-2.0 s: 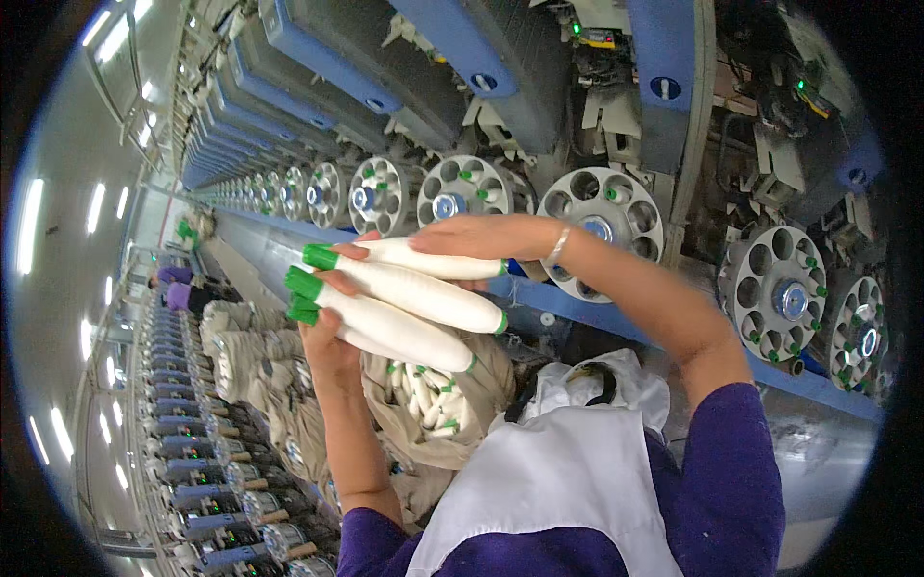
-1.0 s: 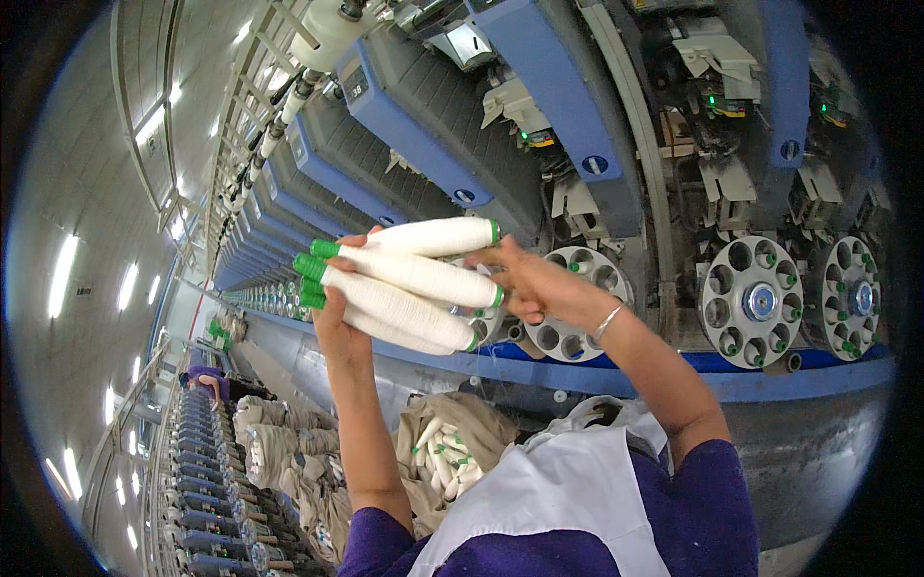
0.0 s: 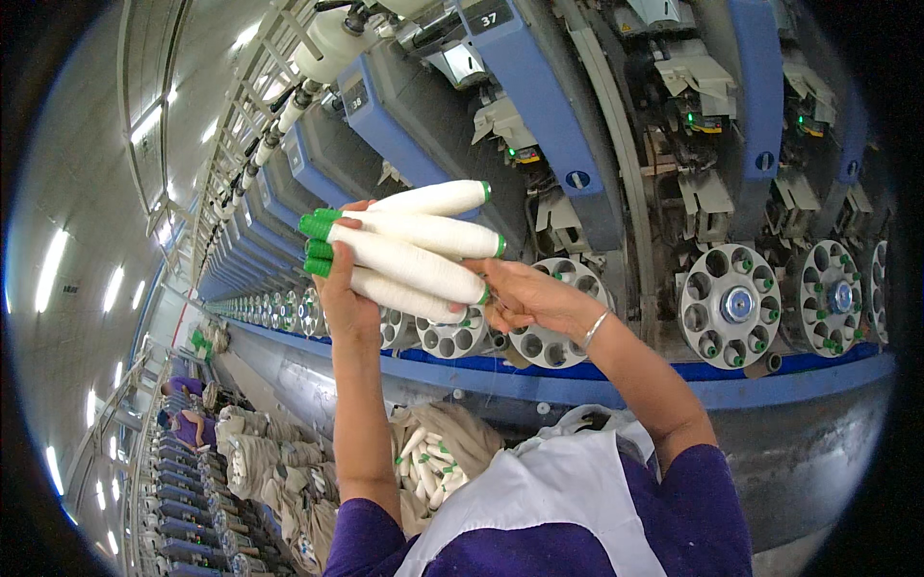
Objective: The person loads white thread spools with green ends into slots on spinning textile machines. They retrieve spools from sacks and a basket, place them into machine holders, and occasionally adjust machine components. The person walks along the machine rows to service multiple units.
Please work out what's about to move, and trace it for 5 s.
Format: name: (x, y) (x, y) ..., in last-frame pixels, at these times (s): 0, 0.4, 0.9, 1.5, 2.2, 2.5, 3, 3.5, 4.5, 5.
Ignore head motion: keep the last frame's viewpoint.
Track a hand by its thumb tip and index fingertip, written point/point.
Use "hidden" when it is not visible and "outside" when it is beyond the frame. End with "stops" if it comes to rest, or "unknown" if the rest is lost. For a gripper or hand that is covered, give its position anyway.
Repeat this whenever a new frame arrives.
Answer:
bunch of white thread spools with green ends: (404, 251) (406, 260) (424, 279) (449, 275) (488, 261) (499, 269) (513, 294) (593, 311) (568, 333) (568, 333)
left hand: (334, 246)/(355, 227) (346, 247)/(353, 234) (361, 254)/(376, 250) (385, 253)/(400, 250) (420, 239)/(436, 231) (440, 245)/(456, 237) (462, 266)/(476, 263) (605, 334)/(602, 307) (523, 404)/(520, 395) (520, 417)/(517, 409)
right hand: (490, 264)/(461, 278) (528, 246)/(532, 265) (532, 261)/(524, 268) (542, 247)/(543, 269) (553, 308)/(532, 319) (602, 288)/(603, 312) (608, 359)/(618, 353) (639, 294)/(633, 308) (567, 267)/(558, 253) (530, 250)/(527, 256)

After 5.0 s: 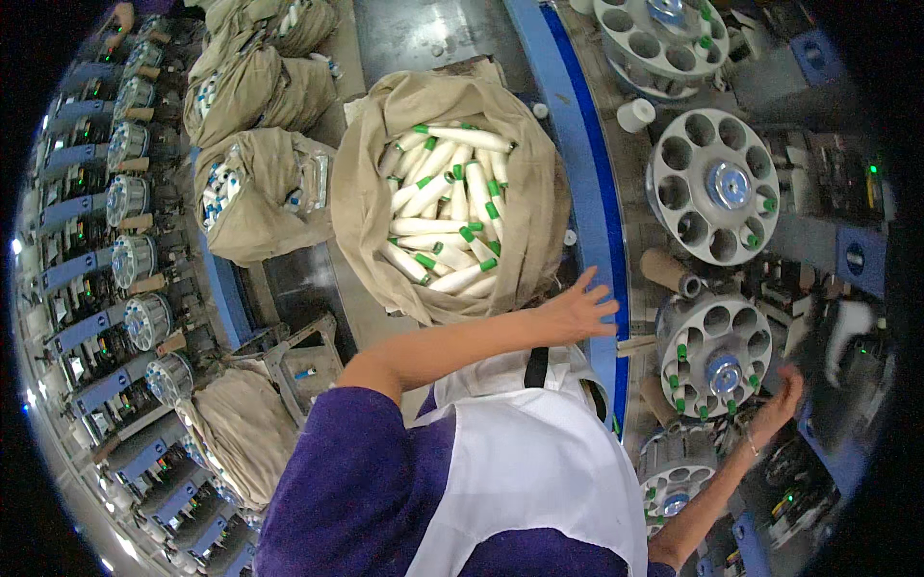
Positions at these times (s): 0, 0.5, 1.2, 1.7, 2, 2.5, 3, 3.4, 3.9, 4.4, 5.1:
bunch of white thread spools with green ends: hidden hidden hidden (442, 188) (445, 191) (415, 166) (406, 130) (464, 48) outside hidden hidden
white thread spool with green ends: (465, 137) (465, 137) (465, 137) (551, 111) (496, 91) (504, 122) (479, 113) (528, 51) hidden hidden hidden
left hand: (592, 329)/(604, 326) (615, 393)/(622, 389) (430, 207)/(424, 197) (480, 152)/(478, 137) (482, 177)/(481, 168) (427, 148)/(425, 139) (418, 122)/(426, 116) (426, 13)/(446, 25) unknown
right hand: (789, 376)/(785, 366) (457, 332)/(464, 316) (494, 139)/(490, 128) (538, 131)/(546, 122) (501, 123)/(513, 99) (492, 153)/(517, 135) (463, 156)/(473, 118) (551, 40)/(511, 67) (700, 77)/(674, 98) unknown

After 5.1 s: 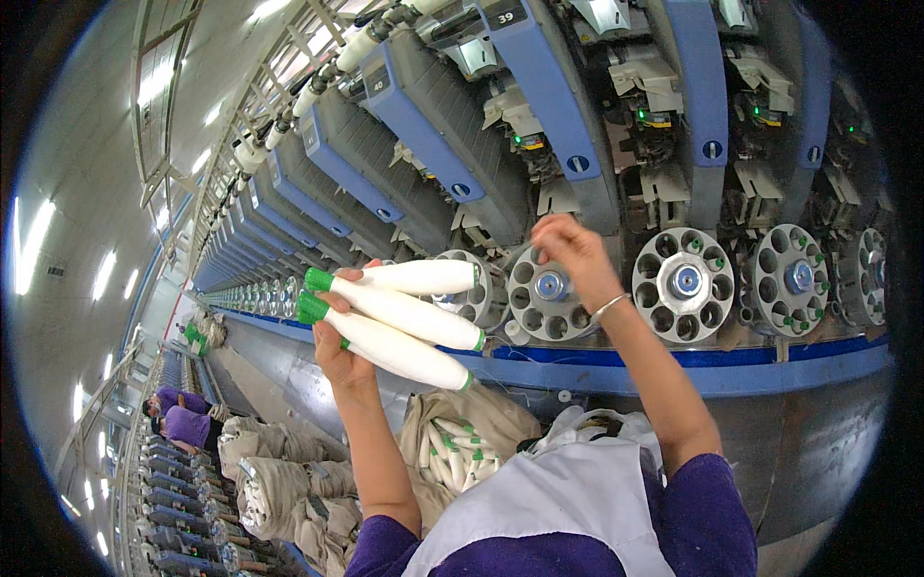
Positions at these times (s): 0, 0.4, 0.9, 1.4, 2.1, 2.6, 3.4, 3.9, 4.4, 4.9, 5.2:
bunch of white thread spools with green ends: (394, 317) (414, 302) (546, 243) (640, 212) (648, 221) (629, 246) (633, 268) (636, 278) (629, 256) (623, 266) (644, 256)
left hand: (323, 328)/(345, 315) (337, 306)/(363, 287) (447, 232)/(468, 213) (558, 187)/(553, 168) (574, 201)/(568, 183) (553, 198)/(558, 199) (560, 228)/(561, 228) (566, 248)/(561, 248) (591, 229)/(580, 221) (571, 239)/(571, 231) (581, 227)/(574, 219)
right hand: (545, 235)/(539, 236) (568, 238)/(536, 244) (662, 215)/(660, 245) (682, 254)/(648, 259) (763, 219)/(755, 233) (684, 277)/(668, 245) (698, 257)/(693, 269) (692, 341)/(678, 320) (696, 310)/(693, 320) (752, 271)/(745, 274) (730, 296)/(724, 299)

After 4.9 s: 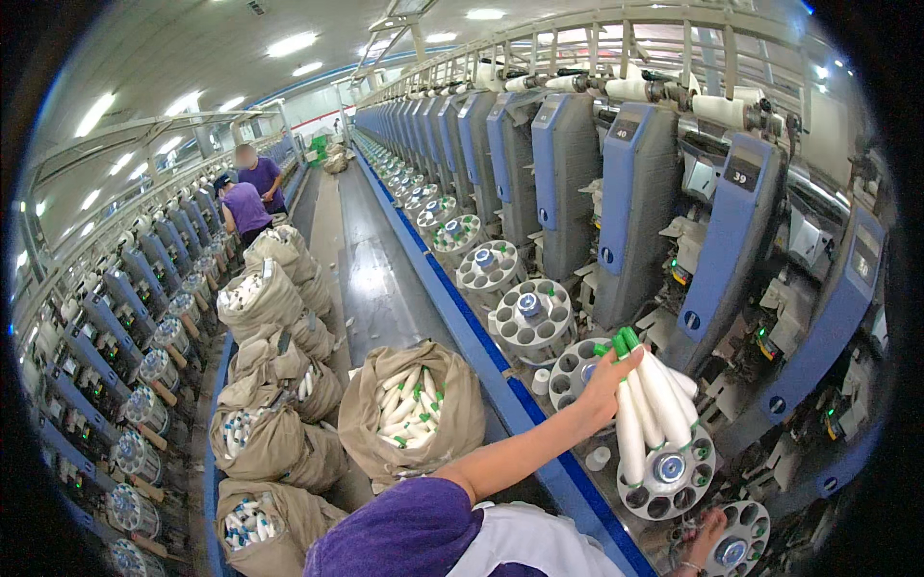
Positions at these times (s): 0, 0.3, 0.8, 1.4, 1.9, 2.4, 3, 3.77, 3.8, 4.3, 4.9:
bunch of white thread spools with green ends: (650, 400) (667, 405) (665, 432) (666, 492) (656, 488) (656, 488) hidden hidden hidden hidden hidden
white thread spool with green ends: hidden hidden hidden hidden hidden hidden hidden (396, 330) (381, 318) (315, 251) (335, 204)
left hand: (639, 351)/(644, 347) (652, 349)/(654, 341) (666, 373)/(668, 377) (654, 499)/(671, 497) (653, 464)/(685, 459) (658, 444)/(677, 421) (351, 444)/(359, 433) (278, 354)/(282, 352) (282, 340)/(286, 339) (307, 240)/(312, 244) (326, 201)/(328, 203)
right hand: (718, 504)/(713, 501) (688, 502)/(683, 500) (692, 545)/(680, 550) (683, 517)/(669, 516) (708, 442)/(693, 454) (707, 451)/(698, 451) (445, 425)/(455, 421) (398, 313)/(407, 310) (382, 303)/(390, 300) (320, 255)/(325, 258) (363, 202)/(361, 207)

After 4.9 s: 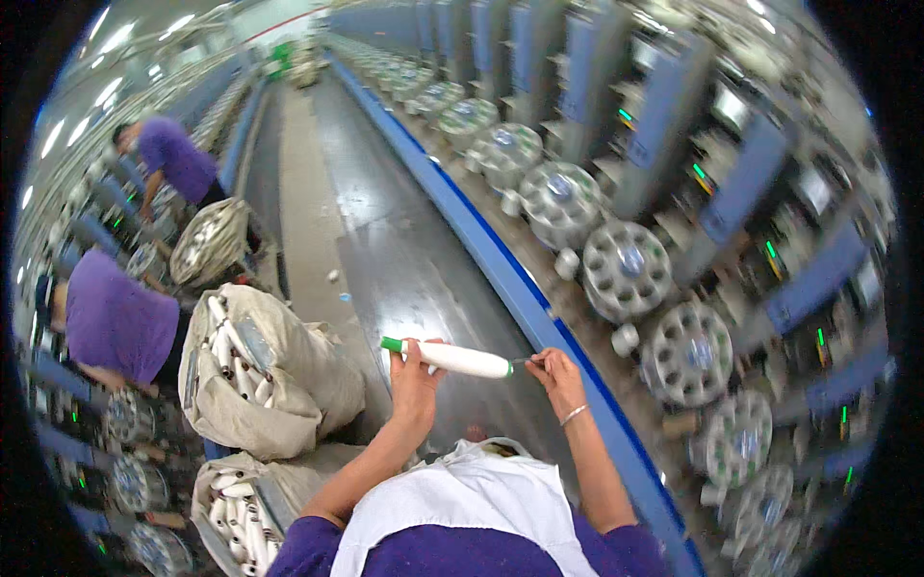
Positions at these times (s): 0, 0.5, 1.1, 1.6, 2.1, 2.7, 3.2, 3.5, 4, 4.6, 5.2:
white thread spool with green ends: (450, 358) (343, 259) (540, 176) (663, 266) hidden hidden hidden hidden hidden hidden hidden
left hand: (411, 342)/(416, 341) (314, 241)/(331, 245) (529, 150)/(536, 155) (669, 272)/(671, 269) (584, 202)/(586, 201) (501, 197)/(508, 184) (398, 141)/(401, 134) (334, 153)/(334, 154) (296, 161)/(295, 166) (304, 121)/(304, 124) (339, 67)/(342, 69)
right hand: (548, 350)/(542, 366) (411, 224)/(409, 232) (601, 272)/(593, 278) (677, 324)/(675, 331) (619, 276)/(627, 266) (631, 274)/(641, 261) (452, 127)/(452, 124) (411, 114)/(413, 111) (343, 91)/(340, 90) (357, 62)/(357, 60) (354, 53)/(355, 51)

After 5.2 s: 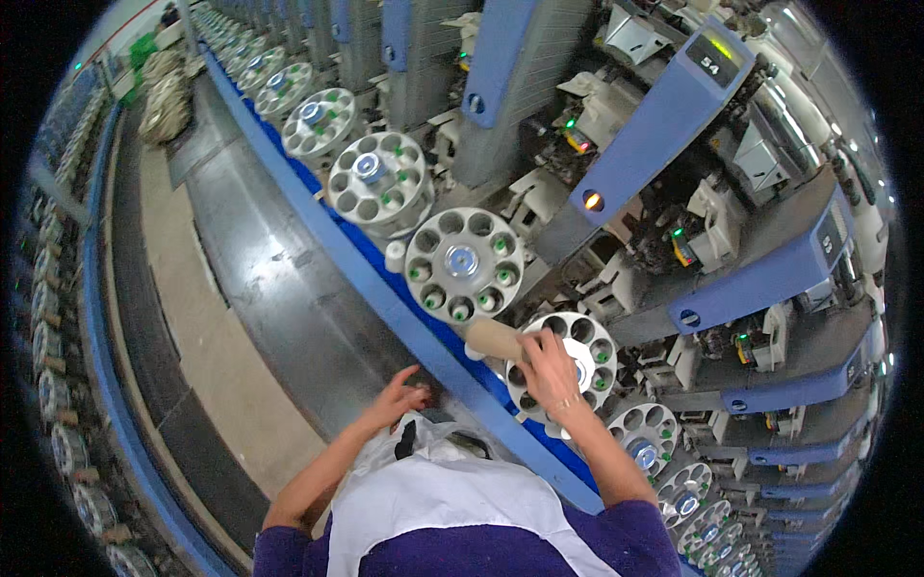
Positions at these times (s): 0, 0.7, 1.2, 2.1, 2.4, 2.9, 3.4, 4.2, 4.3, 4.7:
brown cardboard cone: (497, 340) (453, 231) (551, 151) outside outside outside outside hidden hidden hidden
cradle lever with black handle: hidden outside outside outside hidden (786, 10) (750, 4) hidden hidden hidden
left hand: (421, 394)/(415, 368) (450, 185)/(466, 196) (566, 167)/(559, 139) (635, 4)/outside (704, 6)/outside (716, 0)/outside (608, 150)/(607, 147) (239, 259)/(244, 249) (216, 263)/(224, 253) (167, 188)/(167, 184)
right hand: (525, 364)/(525, 346) (552, 160)/(549, 168) (611, 102)/(613, 106) outside (777, 2)/(793, 11) (780, 15)/(783, 20) (730, 9)/(737, 13) (555, 70)/(558, 54) (465, 102)/(469, 87) (304, 75)/(305, 62)

